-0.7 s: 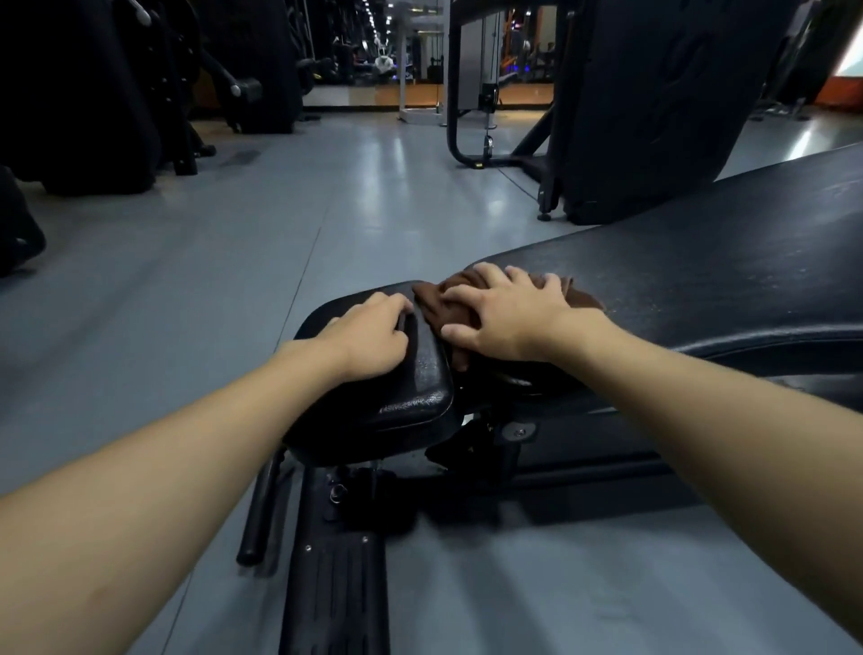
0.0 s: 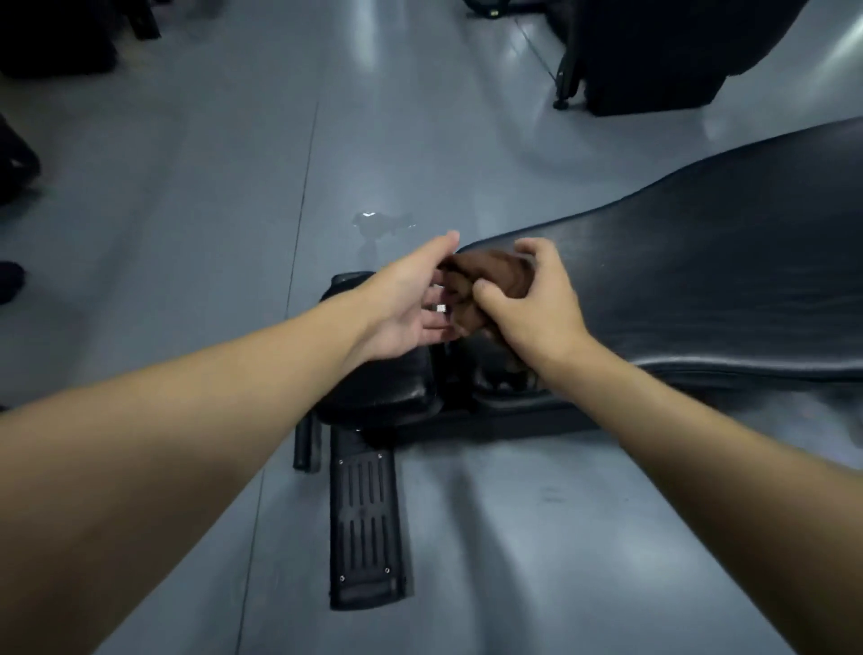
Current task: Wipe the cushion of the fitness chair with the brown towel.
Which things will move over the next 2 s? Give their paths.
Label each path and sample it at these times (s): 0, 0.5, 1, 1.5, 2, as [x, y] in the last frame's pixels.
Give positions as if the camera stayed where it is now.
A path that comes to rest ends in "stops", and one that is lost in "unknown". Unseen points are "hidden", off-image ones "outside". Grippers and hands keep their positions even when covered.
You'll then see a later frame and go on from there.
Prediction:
brown towel: [483, 284] hidden hidden hidden outside

